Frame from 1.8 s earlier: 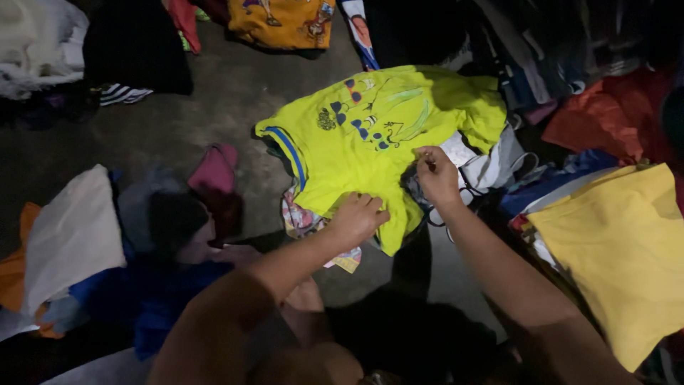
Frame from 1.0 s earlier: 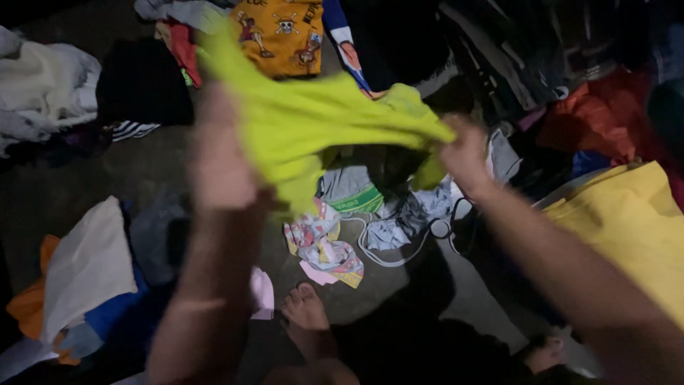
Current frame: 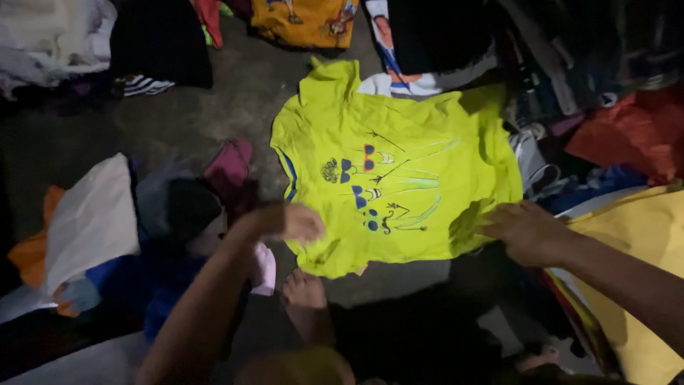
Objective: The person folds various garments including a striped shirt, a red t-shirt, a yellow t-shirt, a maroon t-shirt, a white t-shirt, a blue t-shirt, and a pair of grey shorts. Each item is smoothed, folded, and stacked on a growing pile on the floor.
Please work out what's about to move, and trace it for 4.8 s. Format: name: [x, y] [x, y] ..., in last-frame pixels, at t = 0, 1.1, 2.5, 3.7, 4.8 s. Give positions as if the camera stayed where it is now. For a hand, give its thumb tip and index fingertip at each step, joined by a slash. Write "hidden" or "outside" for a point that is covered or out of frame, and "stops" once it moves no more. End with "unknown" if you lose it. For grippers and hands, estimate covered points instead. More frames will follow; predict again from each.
lime yellow printed t-shirt: [395, 176] [392, 170] [383, 142] [379, 158] [376, 161]
left hand: [319, 228]/[319, 227] [273, 143]/[270, 138] [255, 226]/[255, 221] [288, 198]/[306, 194] [265, 117]/[259, 105]
right hand: [506, 239]/[470, 223] [496, 130]/[491, 125] [542, 176]/[531, 166] [350, 207]/[335, 198] [492, 120]/[503, 101]

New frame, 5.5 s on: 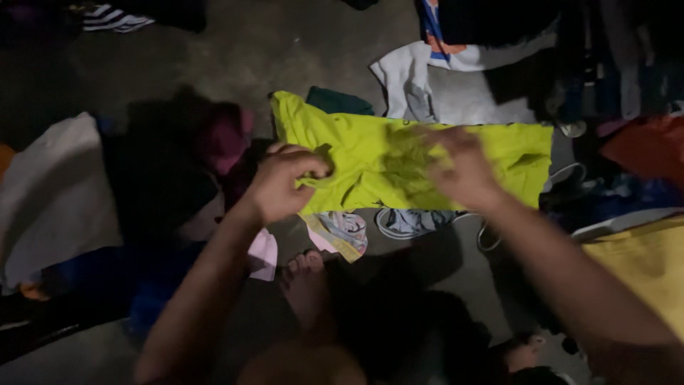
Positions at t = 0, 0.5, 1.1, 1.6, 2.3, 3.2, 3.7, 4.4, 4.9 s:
lime yellow printed t-shirt: [406, 163] [412, 168] [415, 169] [381, 156] [384, 154] [403, 162] [343, 161] [326, 169] [376, 211]
left hand: [309, 186]/[321, 173] [318, 156]/[331, 142] [301, 101]/[295, 82] [242, 108]/[235, 102] [386, 177]/[404, 156] [398, 189]/[413, 160] [266, 134]/[317, 127] [268, 167]/[268, 139] [357, 203]/[374, 192]
right hand: [438, 165]/[424, 128] [363, 153]/[364, 120] [428, 140]/[428, 118] [499, 145]/[524, 140] [477, 154]/[484, 112] [516, 155]/[511, 141] [346, 170]/[351, 115] [389, 164]/[391, 151] [382, 349]/[383, 340]

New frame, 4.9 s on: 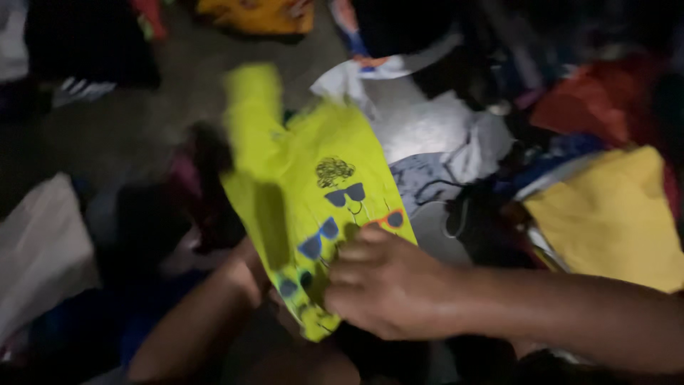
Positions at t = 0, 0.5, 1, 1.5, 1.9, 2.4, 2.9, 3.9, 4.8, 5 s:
lime yellow printed t-shirt: [315, 198] [669, 198] outside outside outside outside outside hidden hidden hidden
maroon sleeveless shirt with grey trim: [195, 182] [195, 182] [195, 182] [195, 182] [195, 182] [195, 182] [195, 182] [195, 182] [248, 165] [364, 111]
left hand: [313, 203]/[330, 191] [570, 189]/[584, 190] outside outside outside outside outside [443, 303]/[439, 296] [269, 178]/[269, 172] [339, 139]/[340, 128]
right hand: [350, 313]/[345, 302] [682, 306]/[621, 252] outside outside outside outside outside [460, 296]/[385, 281] [295, 207]/[284, 185] [328, 203]/[318, 181]

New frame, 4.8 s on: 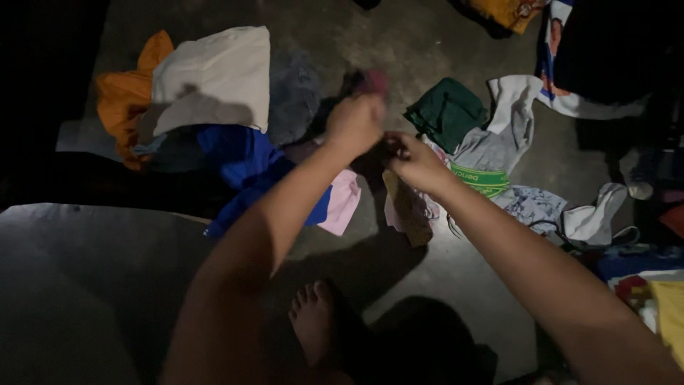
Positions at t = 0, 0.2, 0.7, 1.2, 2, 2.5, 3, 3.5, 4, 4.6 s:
maroon sleeveless shirt with grey trim: [369, 96] [537, 113] [493, 173] [487, 181] outside [657, 261] outside outside outside outside
left hand: [377, 120]/[381, 114] [511, 118]/[521, 110] [405, 174]/[410, 168] [417, 128]/[419, 106] [499, 233]/[524, 224] [465, 109]/[470, 91] outside outside outside outside/[672, 207]
right hand: [382, 159]/[383, 134] [414, 174]/[415, 150] [567, 210]/[568, 185] [501, 213]/[507, 195] outside outside outside outside outside outside

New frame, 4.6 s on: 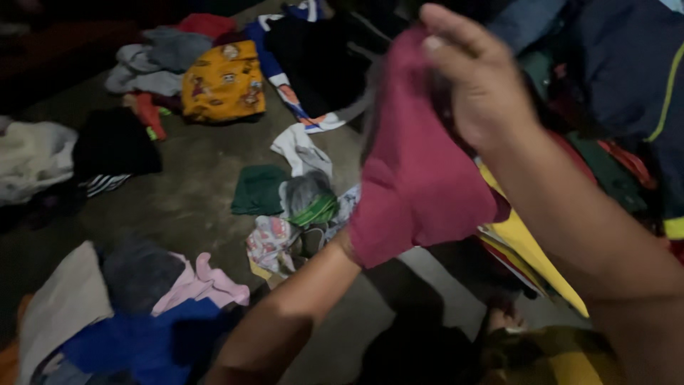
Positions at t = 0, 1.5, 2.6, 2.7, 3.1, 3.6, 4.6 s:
maroon sleeveless shirt with grey trim: [422, 171] [432, 104] [569, 184] [582, 185] [582, 205] [554, 255] [556, 256]
left hand: [403, 139]/[422, 143] [343, 131]/[353, 123] [508, 152]/[501, 127] [505, 136]/[501, 113] [625, 353]/[636, 347] [576, 300]/[568, 286] [516, 217]/[495, 195]
right hand: [431, 45]/[431, 13] [517, 90]/[503, 84] outside outside outside [650, 307]/[647, 317] [630, 296]/[616, 292]

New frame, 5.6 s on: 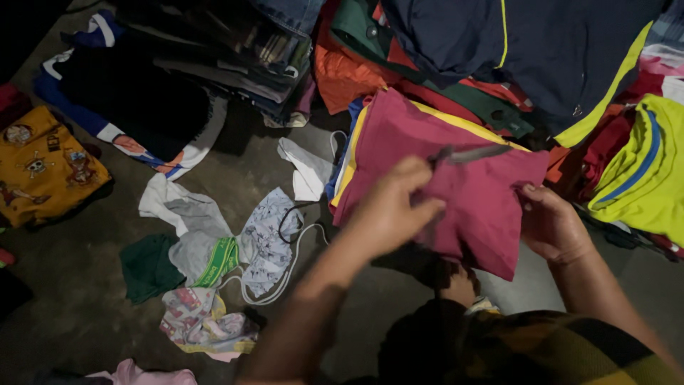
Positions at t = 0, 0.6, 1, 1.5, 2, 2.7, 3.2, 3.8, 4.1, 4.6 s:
maroon sleeveless shirt with grey trim: [444, 182] [529, 158] [531, 149] [485, 226] [447, 177] [436, 178] [442, 151] [442, 151] hidden hidden
left hand: [438, 203]/[433, 184] [328, 156]/[319, 140] [320, 155]/[354, 145] [388, 204]/[394, 163] [380, 173]/[372, 124] [441, 168]/[432, 126] [380, 250]/[380, 244] [257, 315]/[256, 309] [184, 370]/[165, 361] outside
right hand: [527, 182]/[517, 181] [562, 175]/[550, 153] [549, 175]/[532, 159] [604, 236]/[565, 193] [526, 206]/[561, 160] [446, 206]/[455, 166] [380, 254]/[316, 238] [241, 305]/[205, 320] [185, 367]/[130, 376] [133, 358]/[159, 341]

